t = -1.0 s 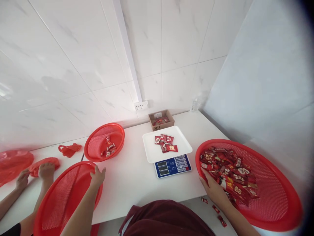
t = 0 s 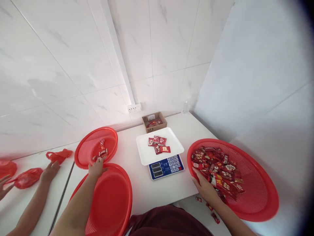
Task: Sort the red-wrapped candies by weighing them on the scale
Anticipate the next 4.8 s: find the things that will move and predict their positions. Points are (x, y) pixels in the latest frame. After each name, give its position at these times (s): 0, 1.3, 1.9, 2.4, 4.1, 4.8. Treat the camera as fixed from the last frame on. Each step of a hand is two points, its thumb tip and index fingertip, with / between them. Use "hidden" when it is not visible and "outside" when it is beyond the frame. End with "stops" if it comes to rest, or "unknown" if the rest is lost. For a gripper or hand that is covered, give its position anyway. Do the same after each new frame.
red plastic mesh basket: (96, 148) (82, 160) stops
bunch of red-wrapped candies: (158, 146) (159, 144) (152, 142) (122, 163) (123, 159) (123, 159)
left hand: (105, 167)/(102, 158) (167, 150)/(162, 137) (153, 138)/(152, 138) (126, 151)/(122, 147) (141, 158)/(137, 152) (153, 164)/(151, 158)
right hand: (193, 176)/(191, 169) (193, 176)/(192, 169) (193, 176)/(193, 169) (193, 176)/(192, 169) (207, 169)/(209, 161) (198, 158)/(201, 157)

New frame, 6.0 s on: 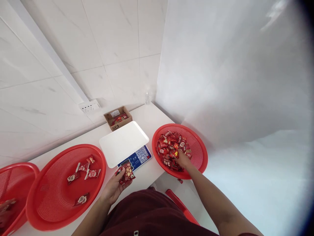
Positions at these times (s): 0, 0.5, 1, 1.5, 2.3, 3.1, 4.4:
dark red candy packet with gold print: (128, 172) (129, 174) (128, 174) (127, 175) (124, 141) stops
small red and white candy packet: hidden hidden hidden hidden (119, 161) (116, 153) (116, 153)
handful of red and white candy packets: hidden hidden hidden hidden (178, 157) (158, 153) (131, 166)
left hand: (125, 169)/(127, 168) (127, 170)/(129, 170) (127, 171)/(128, 170) (125, 171)/(127, 170) (119, 152)/(117, 152) (128, 156)/(128, 154) (128, 168)/(127, 168)

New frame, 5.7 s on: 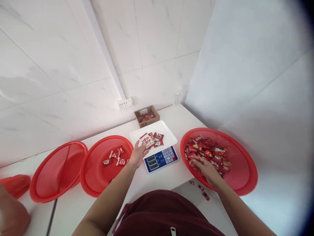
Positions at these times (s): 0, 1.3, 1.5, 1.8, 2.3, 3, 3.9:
small orange-red candy: hidden hidden hidden hidden hidden (169, 151) (150, 146)
left hand: (146, 144)/(141, 140) (105, 196)/(107, 197) (124, 191)/(124, 192) (131, 184)/(132, 181) (142, 178)/(143, 177) (138, 180)/(139, 180) (98, 194)/(95, 175)
right hand: (192, 160)/(190, 158) (206, 162)/(204, 157) (201, 162)/(201, 154) (205, 170)/(205, 169) (197, 167)/(199, 166) (167, 150)/(167, 150) (185, 165)/(188, 156)

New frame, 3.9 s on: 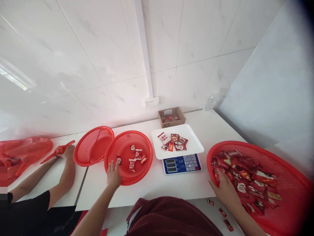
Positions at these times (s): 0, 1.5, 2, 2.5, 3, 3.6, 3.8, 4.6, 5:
red plastic mesh basket: (94, 146) hidden (131, 132) stops
red plastic mesh basket: (129, 157) (102, 166) stops
handful of red and white candy packets: (172, 142) (172, 142) (172, 142) (170, 140) (155, 133) (132, 137) stops

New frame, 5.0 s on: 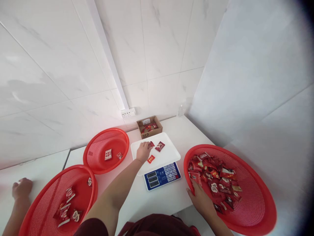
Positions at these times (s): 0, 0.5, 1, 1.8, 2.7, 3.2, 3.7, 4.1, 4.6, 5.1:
dark red packet with nut picture: hidden hidden hidden hidden hidden hidden (176, 179) (154, 159) (150, 150) (150, 150)
orange-red square candy packet: hidden hidden hidden hidden hidden hidden (185, 174) (171, 163) (162, 151) (162, 151)
left hand: (151, 147)/(151, 144) (143, 156)/(143, 153) (159, 147)/(159, 144) (124, 159)/(118, 151) (154, 178)/(153, 168) (152, 186)/(151, 176) (173, 186)/(172, 177) (156, 157)/(155, 154) (146, 183)/(146, 182) (156, 183)/(155, 181)
right hand: (189, 187)/(191, 179) (189, 188)/(191, 179) (189, 188)/(189, 179) (189, 188)/(189, 180) (209, 184)/(205, 176) (212, 189)/(205, 184) (185, 180)/(181, 178) (168, 161)/(168, 162) (205, 186)/(202, 184) (202, 184)/(201, 180)

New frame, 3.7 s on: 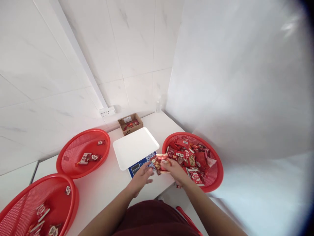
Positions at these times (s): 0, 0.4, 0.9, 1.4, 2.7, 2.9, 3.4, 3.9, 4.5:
dark red packet with nut picture: (156, 165) (137, 152) (132, 145) stops
orange-red square candy packet: (163, 159) (152, 153) (143, 145) stops
small bright red candy packet: hidden hidden hidden hidden (149, 163) (139, 165) (137, 165) (134, 157) (137, 153)
beige candy packet: hidden hidden hidden hidden (156, 166) (147, 164) (146, 164) (155, 166) (143, 173)
left hand: (152, 169)/(152, 163) (137, 149)/(137, 147) (130, 175)/(130, 174) (138, 172)/(138, 171) (150, 164)/(153, 160) (147, 163)/(147, 158) (141, 161)/(143, 162) (136, 156)/(132, 154) (144, 172)/(145, 172)
right hand: (161, 162)/(159, 162) (148, 151)/(148, 152) (180, 166)/(177, 165) (178, 165)/(177, 163) (156, 167)/(152, 159) (150, 173)/(148, 155) (148, 166)/(149, 162) (156, 166)/(157, 163) (174, 168)/(172, 164)

